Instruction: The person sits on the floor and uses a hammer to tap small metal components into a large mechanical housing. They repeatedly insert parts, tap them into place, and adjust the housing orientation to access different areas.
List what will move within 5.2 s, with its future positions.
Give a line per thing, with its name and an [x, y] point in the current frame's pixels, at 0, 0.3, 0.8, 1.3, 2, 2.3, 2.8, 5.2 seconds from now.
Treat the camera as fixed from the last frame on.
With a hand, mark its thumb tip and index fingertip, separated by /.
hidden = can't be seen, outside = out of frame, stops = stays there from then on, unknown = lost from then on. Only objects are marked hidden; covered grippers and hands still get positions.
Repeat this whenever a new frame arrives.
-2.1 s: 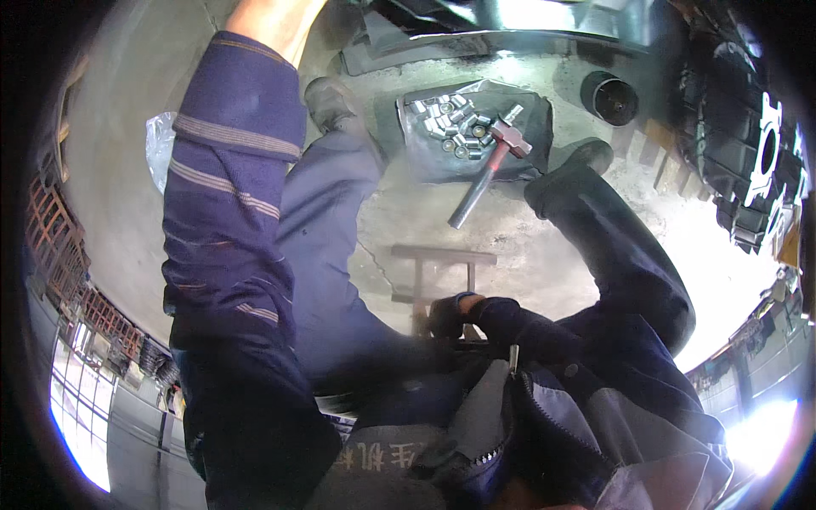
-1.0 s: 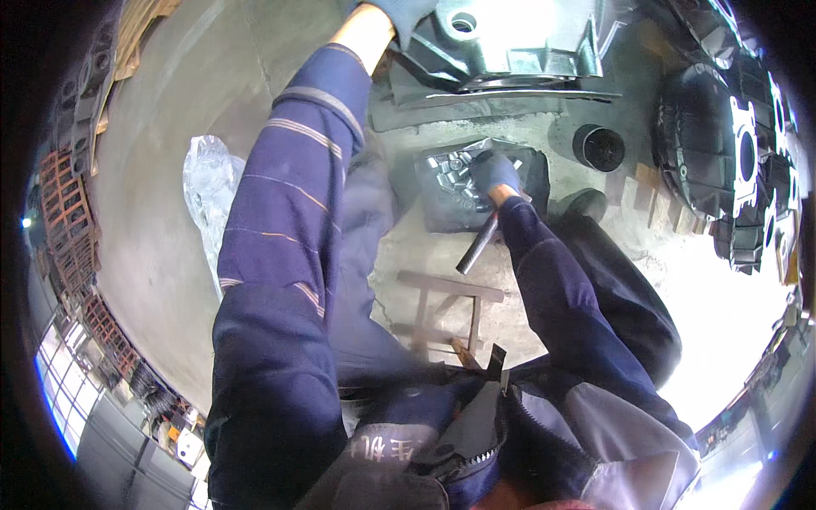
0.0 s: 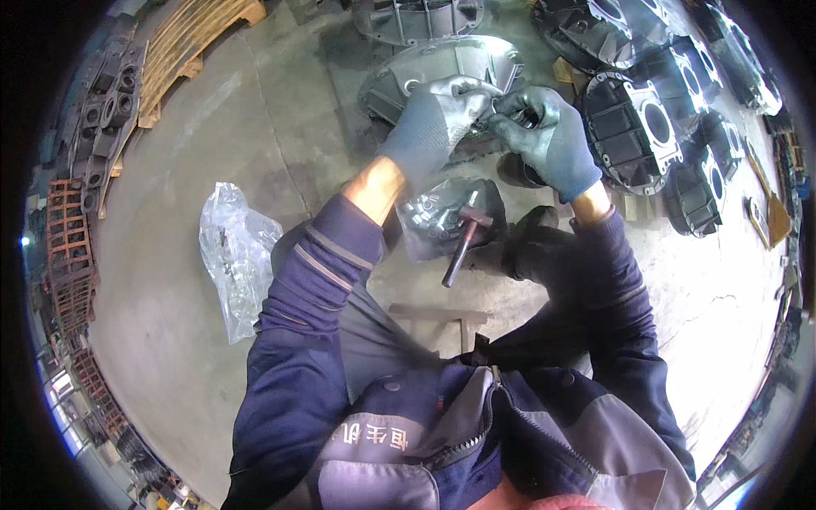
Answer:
large gray metal bell housing: [440, 74] [440, 74] [440, 74] [440, 74] [440, 74] [440, 74] [440, 74] [412, 129]
small brass-lined metal bushing: [492, 112] [500, 93] [486, 95] [483, 101] [495, 98] [485, 95] [486, 94] [534, 175]
left hand: [487, 100]/[496, 99] [477, 87]/[492, 75] [472, 88]/[492, 81] [474, 85]/[494, 78] [475, 93]/[485, 76] [471, 91]/[473, 70] [478, 91]/[479, 69] [387, 46]/[385, 53]
right hand: [498, 125]/[503, 111] [500, 106]/[508, 83] [484, 106]/[499, 89] [486, 112]/[489, 86] [491, 111]/[501, 95] [495, 110]/[498, 86] [495, 112]/[495, 89] [538, 174]/[541, 171]

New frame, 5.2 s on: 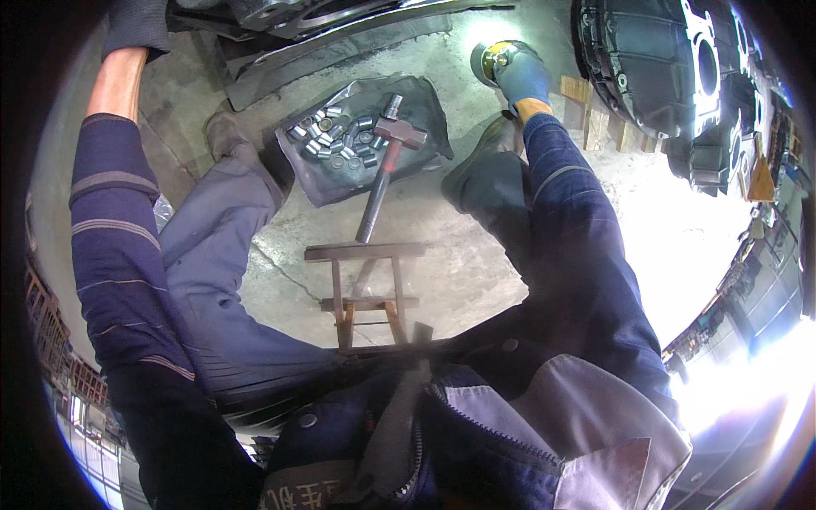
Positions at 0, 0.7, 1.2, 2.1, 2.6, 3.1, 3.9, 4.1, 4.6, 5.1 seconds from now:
red-headed hammer with dark grip: [385, 171] [385, 171] [385, 171] [385, 171] [385, 171] [385, 171] [420, 155] [425, 111] outside outside
large gray metal bell housing: [293, 15] outside outside outside outside outside outside stops
small brass-lined metal bushing: [495, 59] outside outside outside outside outside stops
right hand: [502, 62]/[508, 57] outside outside outside outside [393, 140]/[414, 137] [417, 183]/[415, 194] [419, 195]/[416, 179] [337, 57]/[390, 36] [327, 51]/[390, 23]

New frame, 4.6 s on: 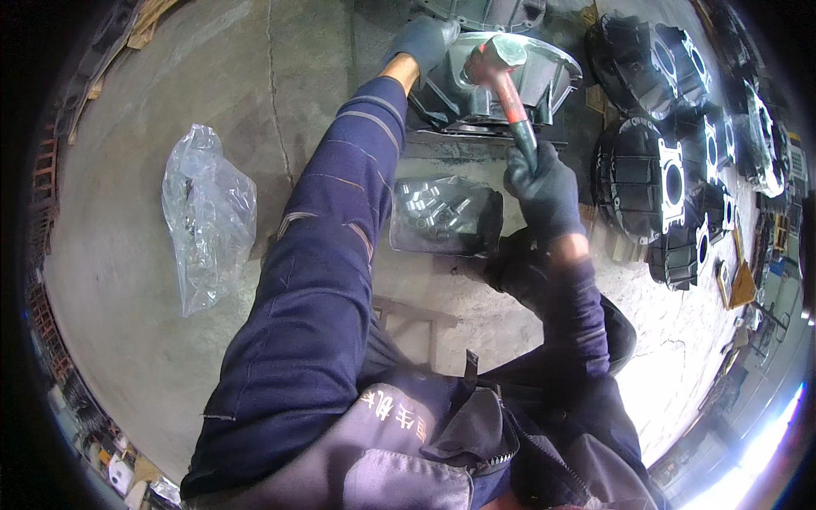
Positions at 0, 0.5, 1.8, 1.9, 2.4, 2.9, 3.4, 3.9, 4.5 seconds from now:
red-headed hammer with dark grip: [513, 105] [516, 107] [430, 245] [430, 245] [430, 245] [430, 245] [430, 245] [446, 235] [517, 107]
large gray metal bell housing: [492, 84] [495, 84] [472, 113] [476, 111] [499, 83] [495, 83] [484, 112] [498, 82] [498, 84]
steel cylindrical driver punch: hidden hidden [463, 210] [461, 209] [516, 170] [470, 75] [477, 74] [484, 73] [484, 73]
left hand: [455, 25]/[441, 30] [459, 26]/[441, 32] [429, 7]/[425, 20] [427, 10]/[418, 22] [458, 23]/[442, 29] stops
right hand: [512, 153]/[527, 153] [515, 149]/[532, 148] [456, 215]/[458, 222] [447, 215]/[451, 220] [510, 175]/[501, 183] [481, 79]/[494, 73] [465, 195]/[482, 191] [439, 241]/[431, 261] [522, 161]/[541, 161]

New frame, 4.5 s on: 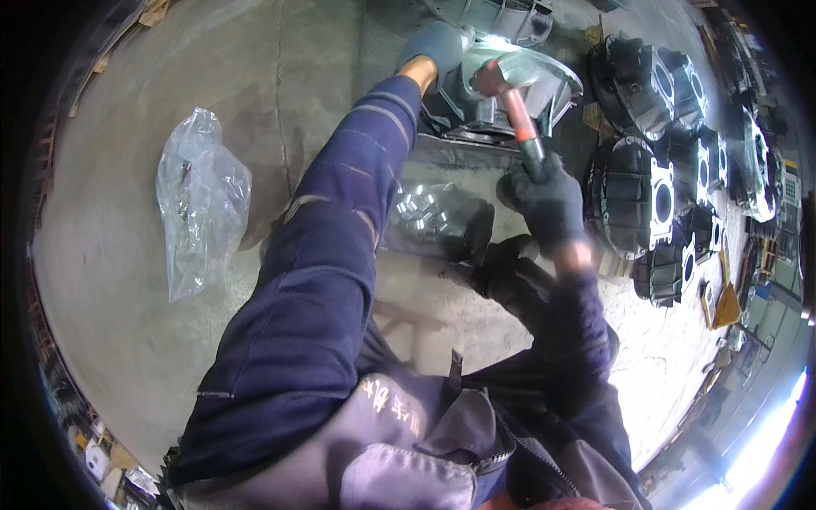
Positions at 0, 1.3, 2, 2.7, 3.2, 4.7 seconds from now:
red-headed hammer with dark grip: [519, 117] [738, 78] [631, 120] [563, 82] [559, 97] [532, 116]
left hand: [467, 31]/[453, 37] [482, 33]/[460, 41] [477, 32]/[460, 37] [477, 38]/[463, 47] [487, 32]/[469, 45] [480, 35]/[459, 42]
right hand: [519, 170]/[537, 171] [678, 104]/[669, 103] [578, 138]/[585, 133] [571, 138]/[593, 130] [563, 150]/[582, 147] [544, 167]/[559, 159]

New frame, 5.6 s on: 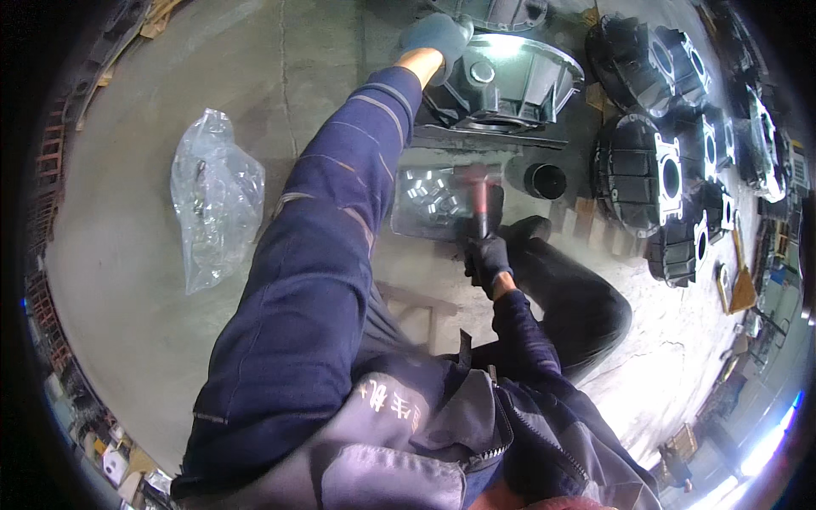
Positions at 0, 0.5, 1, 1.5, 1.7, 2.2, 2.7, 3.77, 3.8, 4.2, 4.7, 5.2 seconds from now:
red-headed hammer with dark grip: [479, 204] [447, 216] stops
large gray metal bell housing: [501, 82] [493, 83] [493, 83] [489, 89] [497, 85] [500, 66] [514, 73] [478, 111] [479, 109] [504, 82] [488, 104] [512, 87]
steel cylindrical driver punch: [481, 73] [481, 73] [518, 82] [475, 154] hidden hidden hidden hidden hidden hidden hidden hidden
left hand: [472, 18]/[450, 25] [409, 26]/[407, 23] [430, 38]/[417, 43] [416, 38]/[410, 52] [429, 37]/[417, 45] [449, 10]/[423, 25] [528, 17]/[499, 23] [494, 21]/[467, 25] [495, 22]/[468, 23] [492, 26]/[463, 28] [499, 19]/[470, 28] [517, 26]/[490, 25]
right hand: [468, 240]/[471, 247] [477, 185]/[501, 174] [500, 92]/[508, 81] [470, 151]/[475, 141] [477, 129]/[470, 117] [522, 106]/[498, 100] [546, 111]/[517, 97] [456, 193]/[454, 187] [451, 191]/[449, 184] [441, 181]/[443, 182] [437, 191]/[433, 191] [510, 155]/[520, 148]

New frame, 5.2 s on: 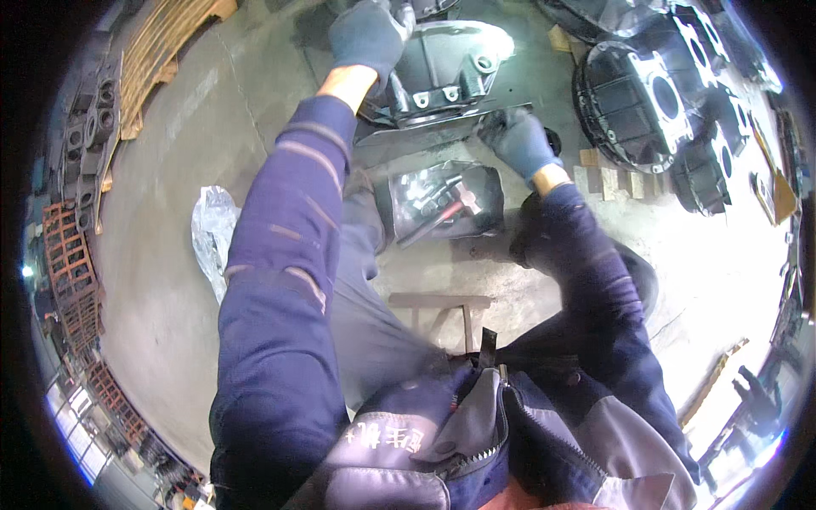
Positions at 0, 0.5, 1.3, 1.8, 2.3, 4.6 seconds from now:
large gray metal bell housing: [436, 70] [428, 70] [428, 70] [428, 70] [428, 70] [410, 96]
small brass-lined metal bushing: [486, 124] [534, 81] [531, 81] [529, 81] [533, 86] [536, 147]
left hand: [413, 9]/[393, 20] [514, 80]/[523, 71] [515, 77]/[523, 59] [510, 82]/[516, 56] [517, 83]/[522, 61] [463, 15]/[428, 31]
right hand: [479, 134]/[488, 123] [530, 100]/[545, 72] [537, 92]/[536, 62] [536, 89]/[532, 62] [538, 93]/[536, 66] [539, 146]/[546, 144]

